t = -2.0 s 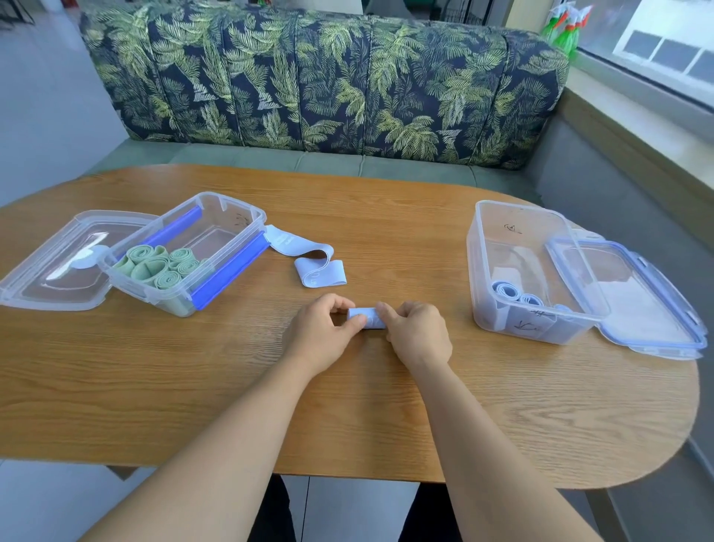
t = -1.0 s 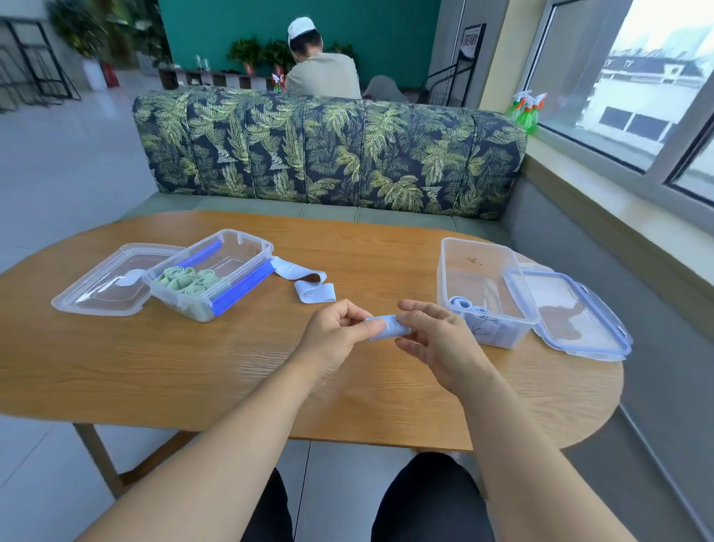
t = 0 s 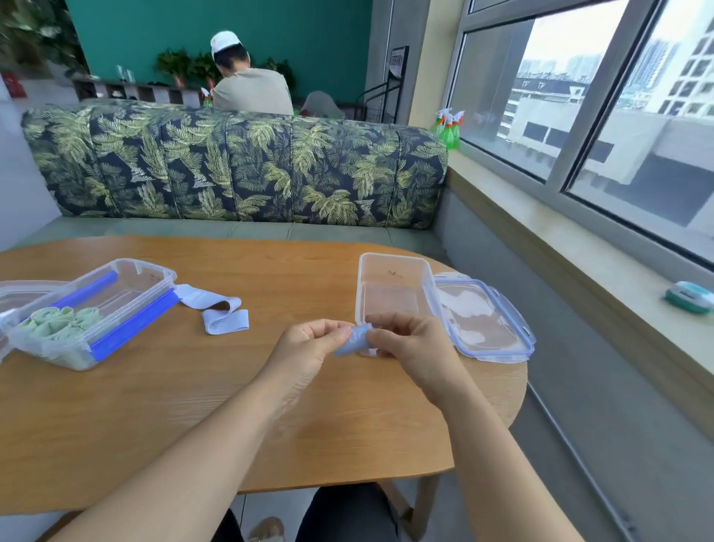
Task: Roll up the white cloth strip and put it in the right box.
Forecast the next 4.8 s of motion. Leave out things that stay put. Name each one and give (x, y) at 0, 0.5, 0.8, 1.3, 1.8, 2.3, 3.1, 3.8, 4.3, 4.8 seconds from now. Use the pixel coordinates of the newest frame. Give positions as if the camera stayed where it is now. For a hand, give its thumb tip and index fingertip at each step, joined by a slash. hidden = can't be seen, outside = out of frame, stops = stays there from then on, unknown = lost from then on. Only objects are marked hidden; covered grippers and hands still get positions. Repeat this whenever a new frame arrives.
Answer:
white cloth strip: (355, 340) (423, 297) (432, 314) (429, 324) (428, 327) stops
left hand: (348, 327)/(357, 331) (398, 297)/(403, 298) (426, 327)/(426, 321) (430, 336)/(428, 326) (429, 335)/(427, 328) (435, 334)/(442, 315) (434, 332)/(439, 319) (439, 334)/(438, 326) (433, 321)/(438, 315) (357, 285)/(364, 285)
right hand: (369, 336)/(365, 326) (432, 291)/(430, 291) (436, 304)/(426, 303) (424, 319)/(414, 316) (424, 326)/(414, 321) (433, 317)/(415, 316) (432, 320)/(424, 308) (441, 312)/(432, 312) (445, 307)/(433, 309) (415, 286)/(402, 285)

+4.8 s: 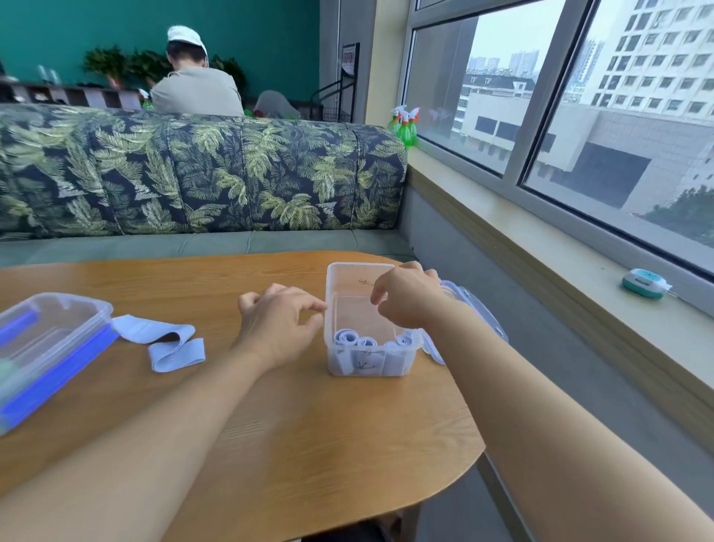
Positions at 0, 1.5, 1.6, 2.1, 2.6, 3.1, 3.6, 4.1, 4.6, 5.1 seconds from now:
white cloth strip: (167, 335) (157, 334) (163, 330) (195, 368) (208, 395) (228, 372) (216, 382) (208, 387) (211, 383) (211, 398)
left hand: (322, 306)/(329, 304) (134, 450)/(138, 402) (134, 450)/(138, 402) (138, 449)/(141, 405) (201, 443)/(210, 395) (203, 443)/(212, 396) (192, 426)/(194, 389) (193, 462)/(195, 454) (206, 450)/(213, 443) (208, 469)/(208, 474)
right hand: (385, 299)/(371, 298) (176, 347)/(187, 347) (178, 344)/(183, 353) (219, 404)/(212, 413) (209, 368)/(198, 348) (262, 327)/(267, 321) (252, 407)/(249, 390) (224, 450)/(221, 447) (223, 446)/(223, 442) (231, 467)/(230, 471)

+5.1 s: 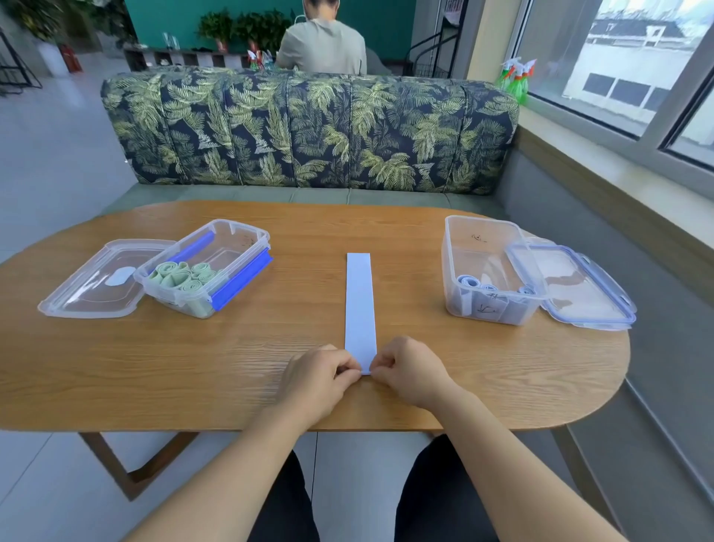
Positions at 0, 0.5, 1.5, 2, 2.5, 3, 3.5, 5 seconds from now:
right hand: (374, 368)/(372, 372) (374, 370)/(385, 372) (375, 371)/(371, 365) (381, 378)/(380, 382) (384, 378)/(393, 373) (384, 375)/(396, 370) (377, 378)/(369, 383) (380, 364)/(365, 362)

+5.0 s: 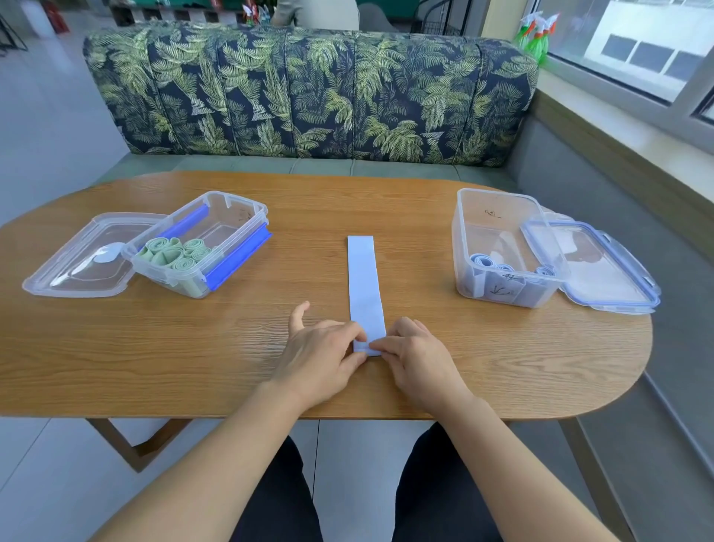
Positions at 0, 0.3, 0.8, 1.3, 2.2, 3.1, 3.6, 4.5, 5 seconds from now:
white cloth strip: (365, 294) (365, 294) (365, 293) (368, 306) (372, 324) (371, 320) (372, 318) (371, 311) (370, 307)
left hand: (364, 346)/(362, 340) (364, 340)/(363, 338) (366, 339)/(365, 330) (365, 348)/(366, 345) (366, 364)/(369, 359) (377, 367)/(377, 365) (374, 359)/(374, 364) (368, 357)/(372, 345) (364, 343)/(369, 339)
right hand: (386, 349)/(370, 346) (388, 344)/(377, 328) (386, 340)/(376, 332) (387, 351)/(377, 348) (397, 368)/(387, 351) (389, 358)/(379, 360) (384, 367)/(385, 368) (390, 348)/(388, 355) (390, 343)/(389, 343)

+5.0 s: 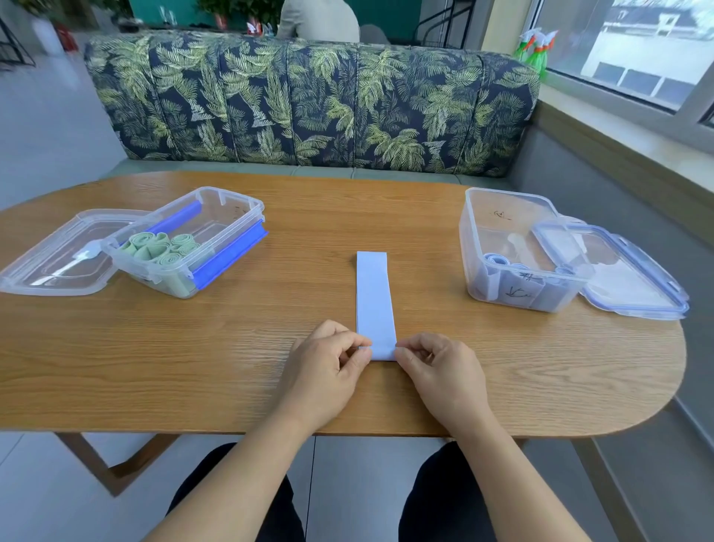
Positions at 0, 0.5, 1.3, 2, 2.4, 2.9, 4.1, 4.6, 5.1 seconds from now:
white cloth strip: (375, 307) (375, 304) (378, 337) (377, 330) (377, 327) (376, 320) (388, 356) (387, 347) (388, 345)
left hand: (368, 349)/(373, 343) (363, 349)/(369, 343) (369, 370)/(367, 377) (370, 364)/(373, 365) (364, 362)/(372, 346) (364, 342)/(365, 345) (369, 382)/(370, 373) (367, 363)/(368, 359) (364, 366)/(366, 365)
right hand: (397, 348)/(395, 349) (396, 340)/(397, 347) (402, 364)/(413, 392) (404, 353)/(405, 370) (400, 345)/(412, 372) (401, 342)/(406, 361) (410, 374)/(415, 397) (407, 367)/(419, 391) (407, 363)/(418, 389)

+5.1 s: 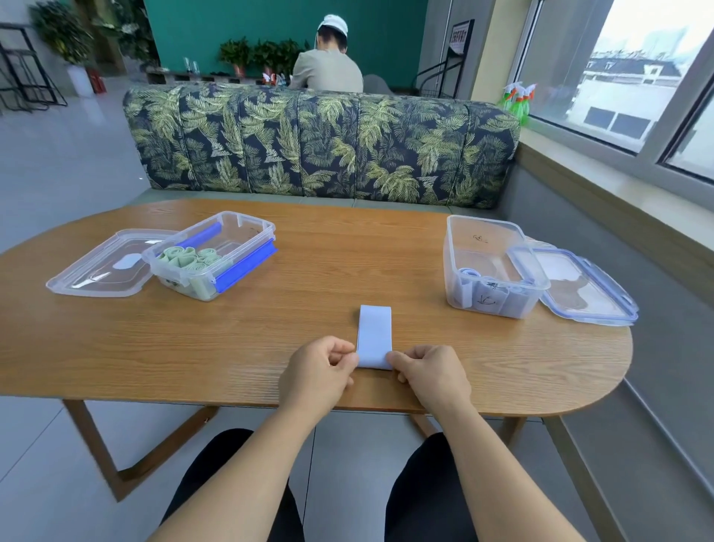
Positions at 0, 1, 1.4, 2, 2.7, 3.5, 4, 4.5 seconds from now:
white cloth strip: (375, 338) (375, 331) (376, 330) (375, 326) (375, 321) (372, 313) (373, 309) (371, 306)
left hand: (355, 354)/(356, 353) (366, 338)/(363, 346) (361, 338)/(361, 342) (364, 335)/(362, 328) (365, 327)/(361, 321) (364, 318)/(359, 315) (362, 302)/(354, 308) (363, 303)/(355, 301)
right hand: (391, 352)/(398, 373) (393, 342)/(392, 353) (392, 335)/(395, 354) (391, 334)/(396, 350) (390, 324)/(395, 339) (389, 313)/(396, 327) (386, 307)/(390, 320) (386, 298)/(391, 309)

